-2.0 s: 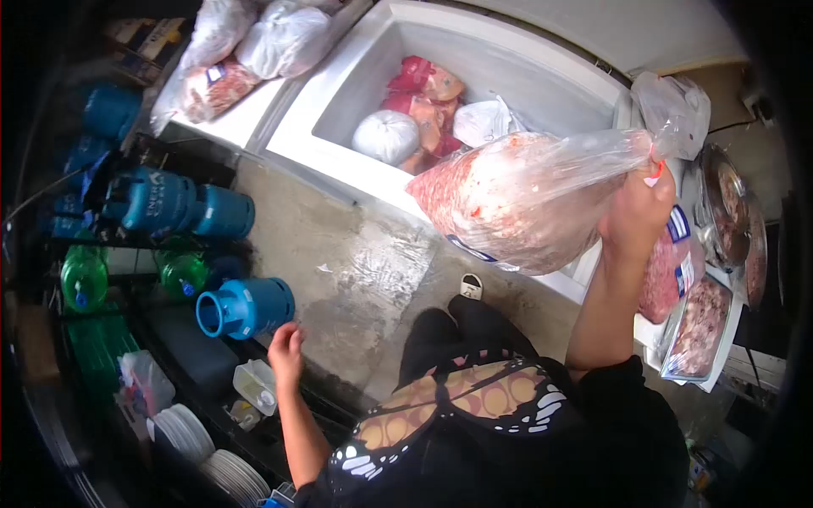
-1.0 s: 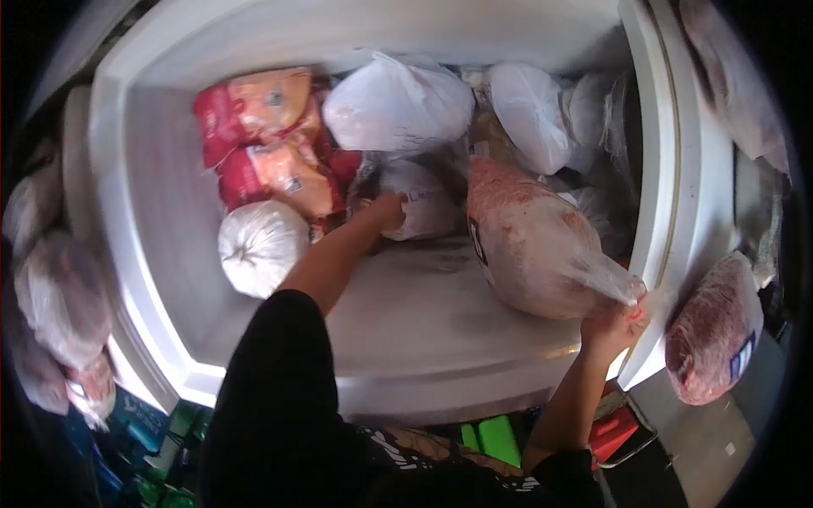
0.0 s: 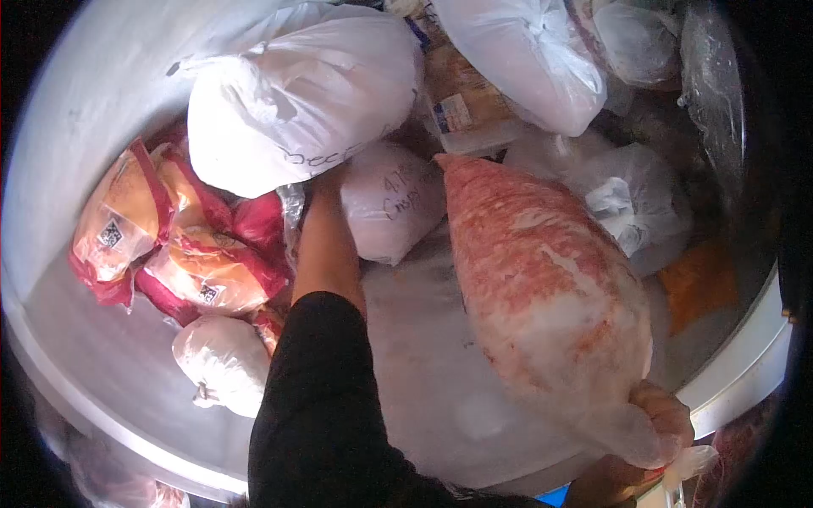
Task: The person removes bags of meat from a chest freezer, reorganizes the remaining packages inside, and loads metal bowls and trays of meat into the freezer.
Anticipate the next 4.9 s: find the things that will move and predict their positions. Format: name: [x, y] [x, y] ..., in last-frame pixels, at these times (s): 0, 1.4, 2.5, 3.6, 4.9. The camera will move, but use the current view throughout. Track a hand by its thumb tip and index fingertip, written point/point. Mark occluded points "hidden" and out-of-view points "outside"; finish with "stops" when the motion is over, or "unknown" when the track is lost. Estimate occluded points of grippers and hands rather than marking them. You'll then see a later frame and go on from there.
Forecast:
clear bag of ground meat: [549, 290] [589, 356] [434, 307] [370, 222] [356, 237]
smooth round white bag of meat: [391, 201] [399, 212] outside [242, 507] outside
left hand: [348, 152]/[345, 148] [413, 249]/[423, 235] unknown
right hand: [654, 438]/[653, 400] [620, 428]/[648, 404] [484, 263]/[473, 257] [332, 248]/[331, 225] [381, 303]/[369, 285]

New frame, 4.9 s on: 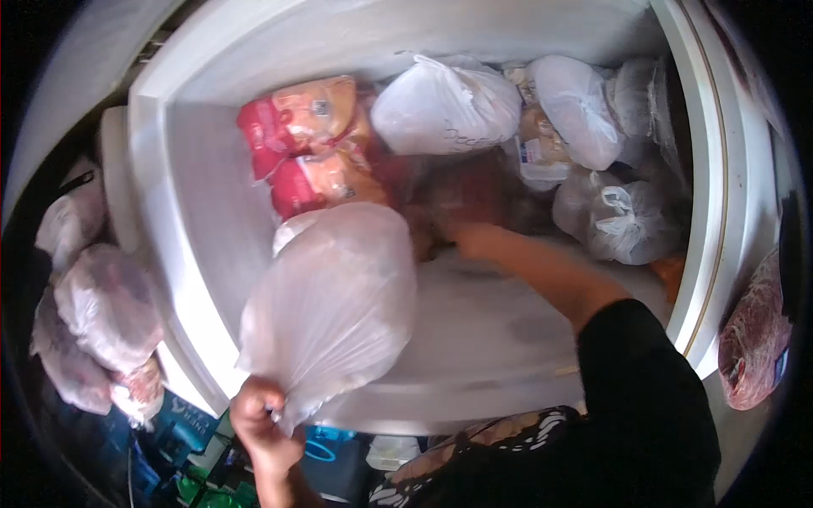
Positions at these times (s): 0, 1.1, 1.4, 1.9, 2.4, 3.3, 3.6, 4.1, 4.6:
smooth round white bag of meat: [333, 305] [400, 300] [465, 277] [533, 231] [531, 217] stops
left hand: [286, 404]/[275, 411] [341, 483]/outside [449, 437]/[466, 476] [557, 268]/[567, 264] [542, 240]/[546, 244] [549, 274]/[563, 261] [535, 300]/[552, 281] [213, 452]/[194, 437] [49, 381]/[57, 382]
right hand: [464, 252]/[455, 241] [500, 415]/[496, 360] [611, 394]/[628, 374] [619, 383]/[630, 374] [618, 378]/[624, 366] [612, 380]/[618, 370] [612, 390]/[618, 379] [603, 399]/[608, 386] [601, 387]/[610, 373]

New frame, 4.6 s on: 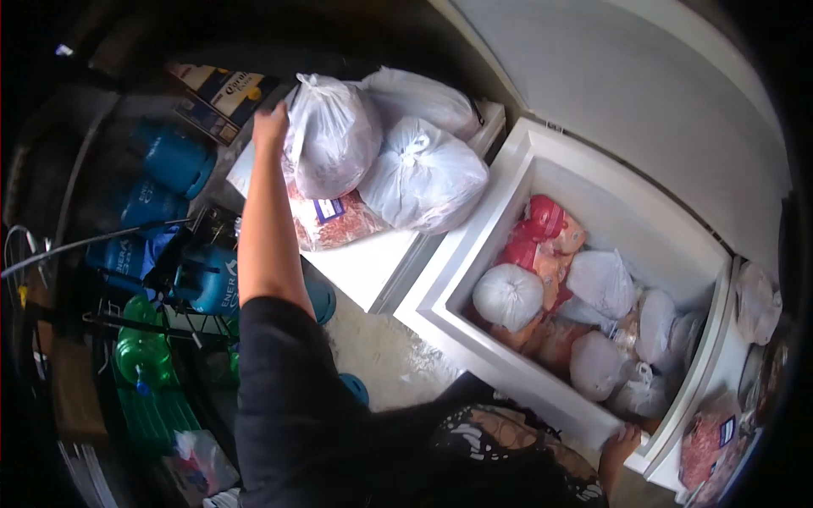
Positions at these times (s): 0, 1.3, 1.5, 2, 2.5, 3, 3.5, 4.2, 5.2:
smooth round white bag of meat: [597, 364] [597, 364] [597, 364] [597, 364] [586, 365] [604, 362] [675, 321] [647, 336] [565, 328]
white bag of meat with handwriting: [330, 136] [327, 163] [336, 194] [533, 313] [610, 324] [622, 321] [614, 340] [581, 352] [595, 367]
left hand: [283, 103]/[269, 116] [252, 110]/[261, 110] [241, 115]/[243, 106] [465, 233]/[448, 228] [593, 322]/[575, 327] [608, 325]/[598, 322] [617, 358]/[607, 355] [585, 395]/[584, 393] [548, 335]/[556, 312]
right hand: [620, 436]/[629, 426] [622, 442]/[626, 436] [630, 432]/[636, 427] [610, 394]/[610, 389] [597, 384]/[597, 380] [624, 357]/[623, 359] [706, 319]/[712, 324] [676, 331]/[680, 333] [564, 337]/[566, 338]

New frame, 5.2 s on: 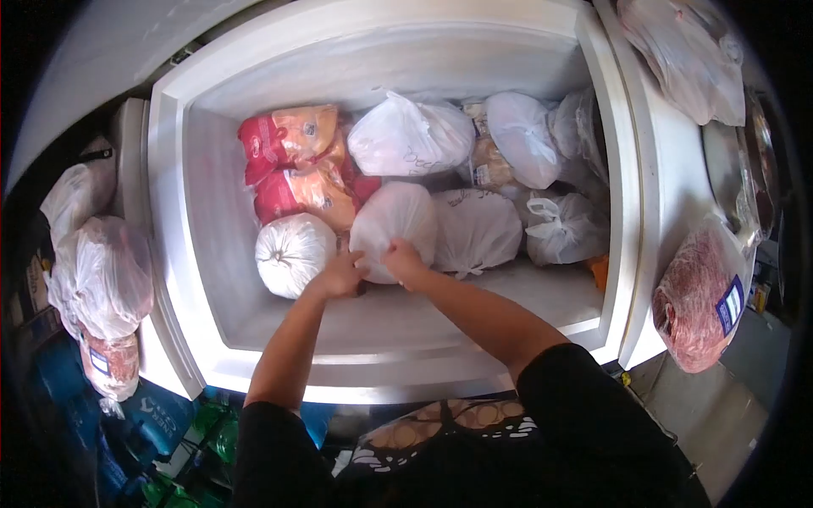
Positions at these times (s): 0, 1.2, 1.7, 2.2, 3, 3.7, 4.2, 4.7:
knotted bluish-white bag of meat: [107, 276] [101, 275] [112, 276] [161, 276] [509, 208] [504, 209] [483, 216] [492, 214]
left hand: [363, 270]/[356, 233] [79, 305]/[63, 295] [72, 292]/[70, 285] [96, 277]/[90, 269] [488, 203]/[491, 187] [503, 257]/[507, 255] [499, 252]/[507, 236] [87, 320]/[68, 317]
right hand: [383, 260]/[387, 258] [402, 271]/[400, 257] [516, 389]/[519, 381] [530, 369]/[534, 361] [534, 361]/[543, 348] [528, 356]/[534, 343] [523, 361]/[527, 346] [527, 355]/[530, 347]

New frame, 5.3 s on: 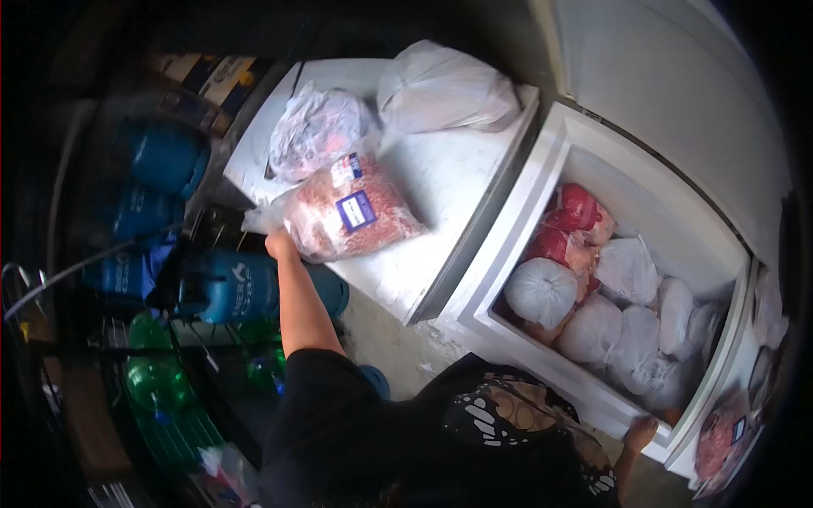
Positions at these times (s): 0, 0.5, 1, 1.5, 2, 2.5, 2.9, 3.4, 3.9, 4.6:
large white bag of meat: [447, 89] [447, 89] [456, 99] [462, 103] [496, 132] [608, 239] [649, 315] [636, 300] [633, 291] [626, 293]
ground meat bag with blue label: [348, 211] [350, 213] [380, 217] stops
left hand: [279, 225]/[279, 233] [284, 245]/[272, 248] [425, 92]/[411, 78] [447, 92]/[443, 85] [513, 116]/[500, 116] [676, 178]/[656, 178] [685, 304]/[671, 299] [648, 318]/[652, 300] [626, 335]/[643, 313] [305, 115]/[282, 97]
right hand: [642, 421]/[645, 419] [642, 425]/[645, 422] [640, 426]/[642, 423] [643, 423]/[645, 422] [644, 422]/[647, 421] [644, 424]/[649, 422] [645, 424]/[651, 422] [648, 424]/[654, 421] [642, 418]/[646, 416] [643, 445]/[651, 440]

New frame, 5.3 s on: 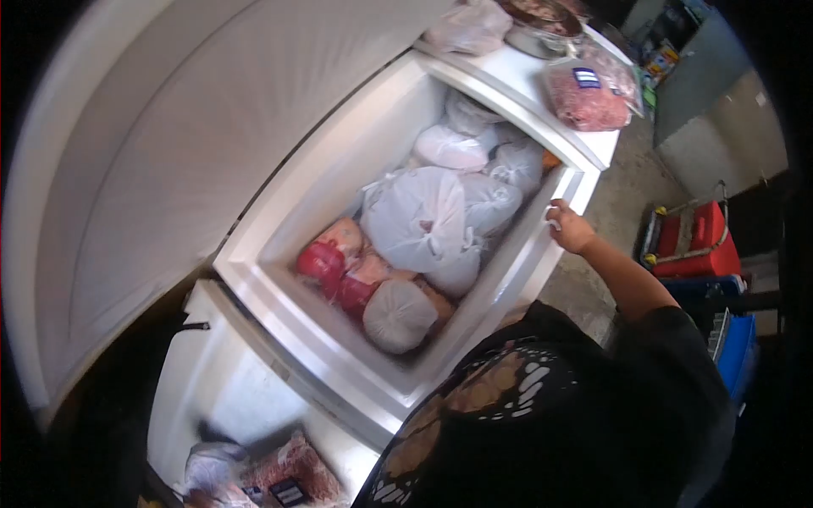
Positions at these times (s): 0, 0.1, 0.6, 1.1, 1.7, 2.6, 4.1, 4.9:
crumpled translucent bag of meat: [216, 471] [216, 466] [218, 433] [265, 382] [482, 171] [466, 139] [458, 146] [458, 146]
ground meat bag with blue label: [292, 478] [292, 478] [292, 478] [292, 478] [292, 478] hidden [301, 482] [275, 477]
left hand: [177, 474]/[163, 480] [175, 470]/[161, 475] [176, 443]/[162, 437] [223, 379]/[212, 351] [459, 136]/[462, 127] [488, 161]/[478, 133] outside outside
right hand: [555, 229]/[550, 220] [551, 228]/[546, 221] [540, 212]/[533, 210] [545, 225]/[543, 220] [551, 220]/[548, 212] [549, 220]/[546, 210] [539, 223]/[541, 222] [547, 218]/[547, 215]

